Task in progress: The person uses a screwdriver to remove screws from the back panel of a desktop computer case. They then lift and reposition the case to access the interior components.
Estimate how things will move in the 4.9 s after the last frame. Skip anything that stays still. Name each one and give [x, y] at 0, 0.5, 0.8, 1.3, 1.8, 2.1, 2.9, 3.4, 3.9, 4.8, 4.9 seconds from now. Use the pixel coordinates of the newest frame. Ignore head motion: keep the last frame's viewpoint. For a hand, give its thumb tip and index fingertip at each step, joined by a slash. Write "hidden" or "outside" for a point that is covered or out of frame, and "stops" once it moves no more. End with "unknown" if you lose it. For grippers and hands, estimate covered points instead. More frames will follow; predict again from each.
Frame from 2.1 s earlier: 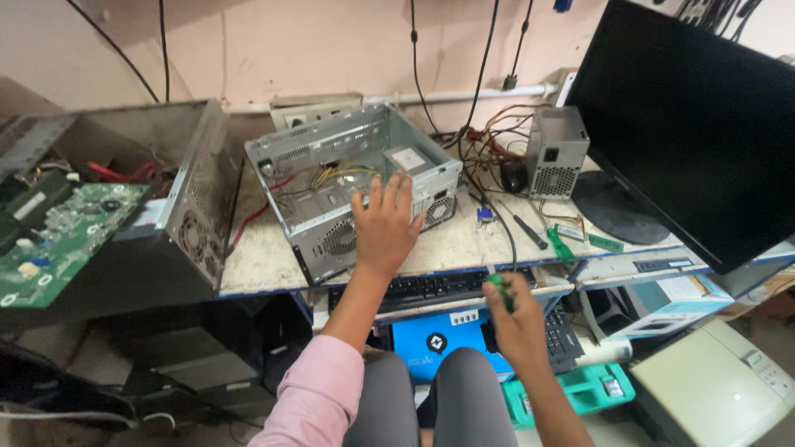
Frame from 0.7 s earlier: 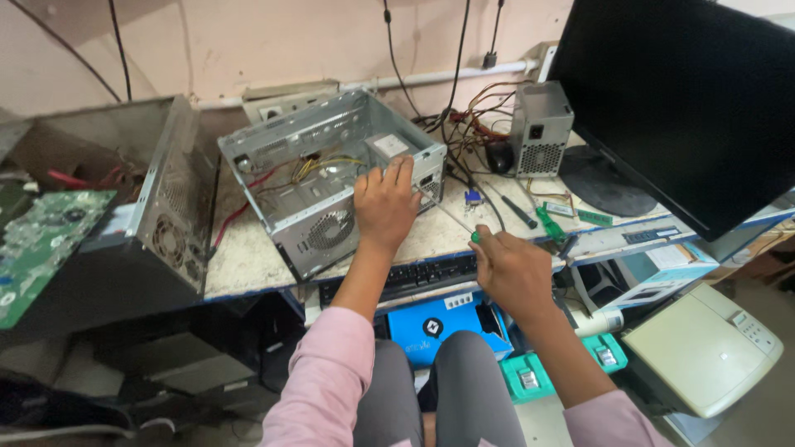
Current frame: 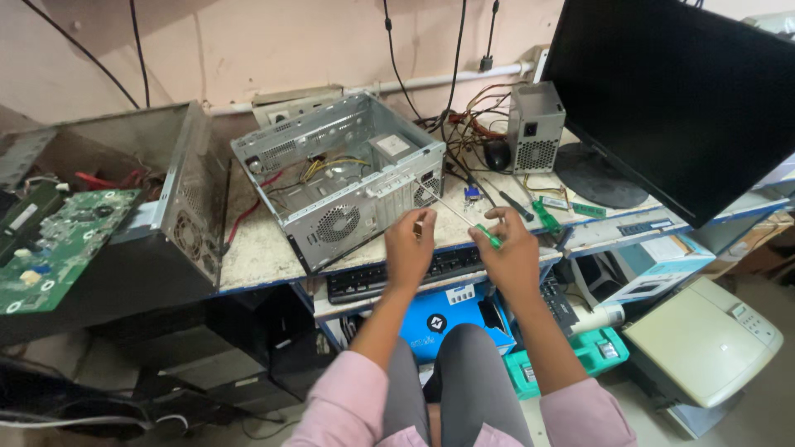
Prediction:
green-handled long screwdriver: [465, 221] [461, 220] [465, 220] [461, 225] [481, 243] [531, 267] [479, 221] [474, 217] [478, 214] stops
left hand: [435, 212]/[430, 210] [447, 204]/[450, 205] [447, 200]/[450, 202] [419, 184]/[424, 181] [415, 185]/[420, 181] [446, 179]/[454, 182] [454, 188]/[462, 189] [452, 187]/[461, 188] [455, 187]/[464, 190] [462, 192]/[469, 195] [462, 189]/[470, 194]
right hand: [472, 233]/[490, 219] [478, 227]/[487, 223] [471, 237]/[491, 217] [474, 236]/[480, 232] [488, 263]/[503, 251] [530, 285]/[545, 278] [482, 233]/[493, 226] [478, 232]/[488, 227] [482, 229]/[486, 226] [486, 219]/[500, 204] [493, 215]/[493, 226]

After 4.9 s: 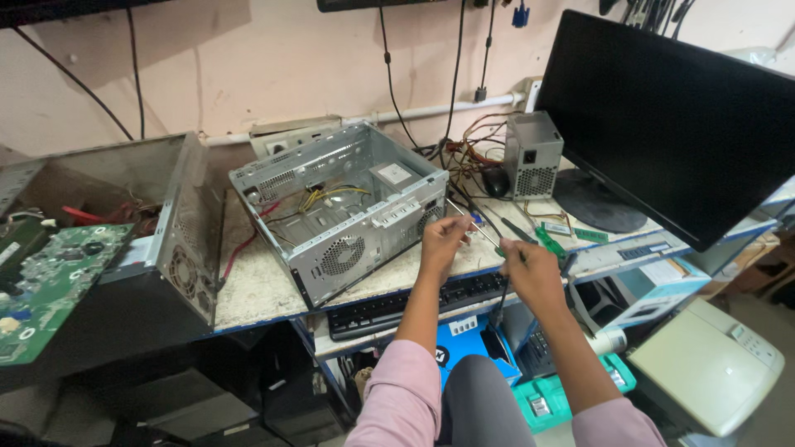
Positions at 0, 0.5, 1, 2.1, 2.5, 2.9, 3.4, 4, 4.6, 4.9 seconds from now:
right hand: [501, 242]/[500, 254] [489, 250]/[498, 245] [490, 253]/[514, 228] [496, 251]/[512, 242] [496, 252]/[511, 247] [499, 244]/[509, 257] [493, 254]/[511, 256] [487, 259]/[510, 253] [498, 242]/[503, 241] [502, 241]/[508, 235]

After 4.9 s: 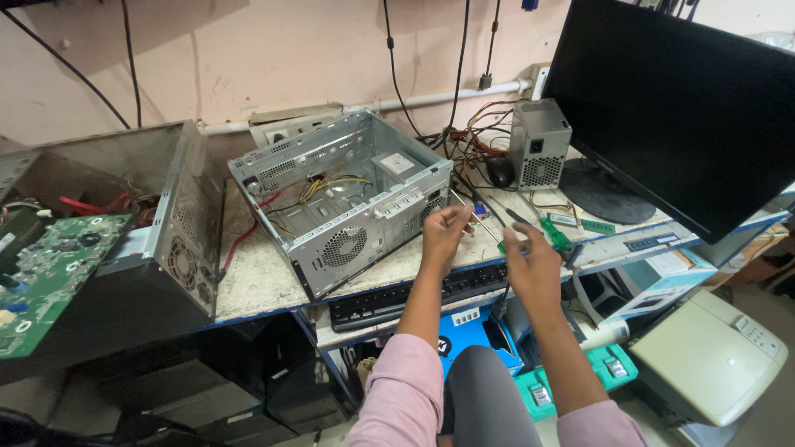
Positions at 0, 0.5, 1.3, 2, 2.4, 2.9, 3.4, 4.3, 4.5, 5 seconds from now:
right hand: [505, 233]/[512, 226] [490, 250]/[507, 230] [497, 247]/[507, 251] [492, 249]/[510, 246] [503, 243]/[503, 243] [505, 236]/[513, 227] [495, 249]/[512, 239] [493, 245]/[512, 245] [498, 239]/[502, 259] [486, 248]/[501, 234]

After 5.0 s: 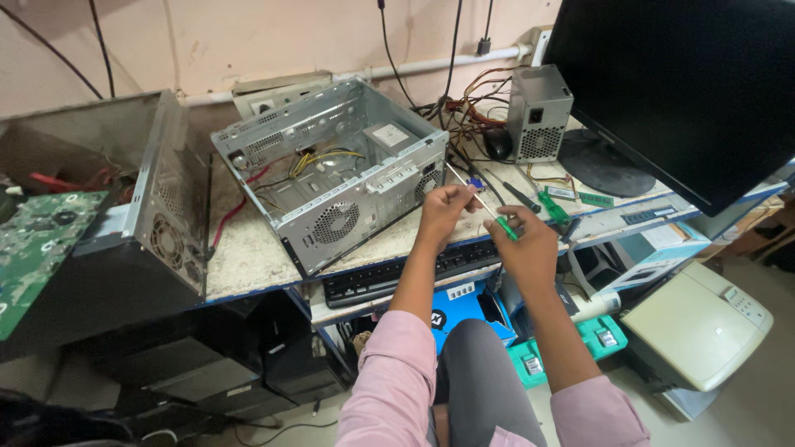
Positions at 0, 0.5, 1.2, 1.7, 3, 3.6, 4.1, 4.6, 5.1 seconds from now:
green-handled long screwdriver: [484, 205] [483, 208] [478, 209] [485, 209] [485, 253] [478, 318] [460, 267] [454, 255] [454, 258]
left hand: [472, 189]/[477, 201] [473, 189]/[478, 198] [471, 188]/[478, 199] [471, 189]/[477, 196] [462, 184]/[464, 184] [482, 200]/[468, 192] [451, 224]/[434, 233] [435, 220]/[426, 229] [432, 221]/[425, 230]
right hand: [486, 223]/[502, 208] [494, 221]/[500, 214] [485, 224]/[494, 218] [491, 225]/[499, 219] [492, 282]/[492, 280] [484, 351]/[478, 345] [465, 285]/[471, 278] [457, 266]/[461, 259] [476, 255]/[454, 269]

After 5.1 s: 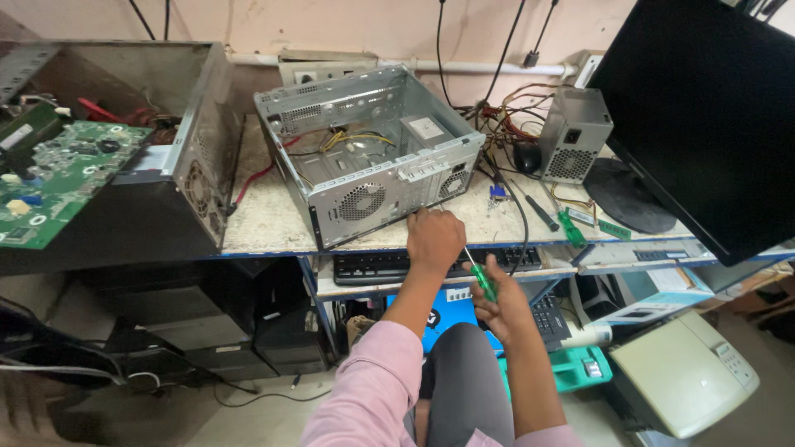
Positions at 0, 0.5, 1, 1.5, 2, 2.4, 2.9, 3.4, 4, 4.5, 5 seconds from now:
left hand: [456, 218]/[446, 226] [457, 219]/[447, 228] [456, 217]/[446, 226] [457, 219]/[447, 228] [457, 219]/[446, 226] [458, 221]/[446, 228] [459, 253]/[467, 263] [466, 251]/[472, 257] stops
right hand: [492, 259]/[467, 269] [476, 272]/[479, 264] [489, 257]/[470, 261] [470, 264]/[474, 257] [474, 261]/[460, 265] [468, 275]/[475, 263] [470, 274]/[477, 266] [479, 267]/[480, 267] [476, 274]/[486, 274] [473, 270]/[485, 268] [474, 287]/[492, 275]

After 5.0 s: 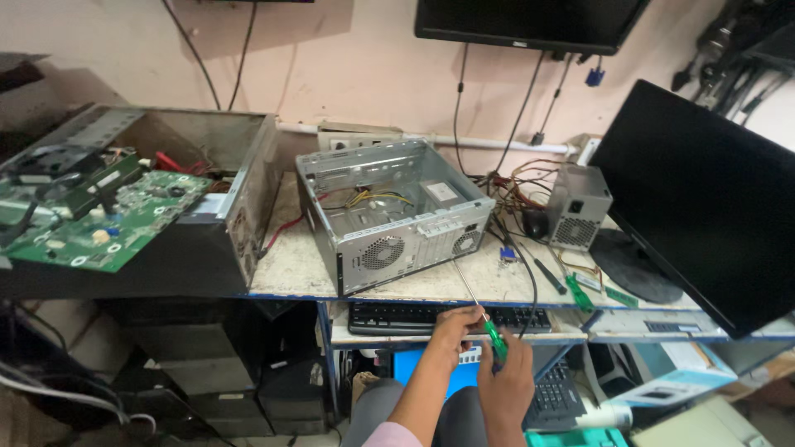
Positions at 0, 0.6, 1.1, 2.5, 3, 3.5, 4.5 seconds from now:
left hand: [480, 308]/[484, 312] [484, 310]/[488, 312] [486, 311]/[490, 314] [486, 309]/[486, 312] [482, 311]/[484, 314] [489, 316]/[482, 307] [459, 279]/[472, 284]
right hand: [486, 341]/[504, 331] [500, 356]/[511, 347] [510, 348]/[503, 341] [501, 339]/[496, 328] [504, 337]/[493, 331] [496, 337]/[507, 333] [486, 316]/[498, 323]

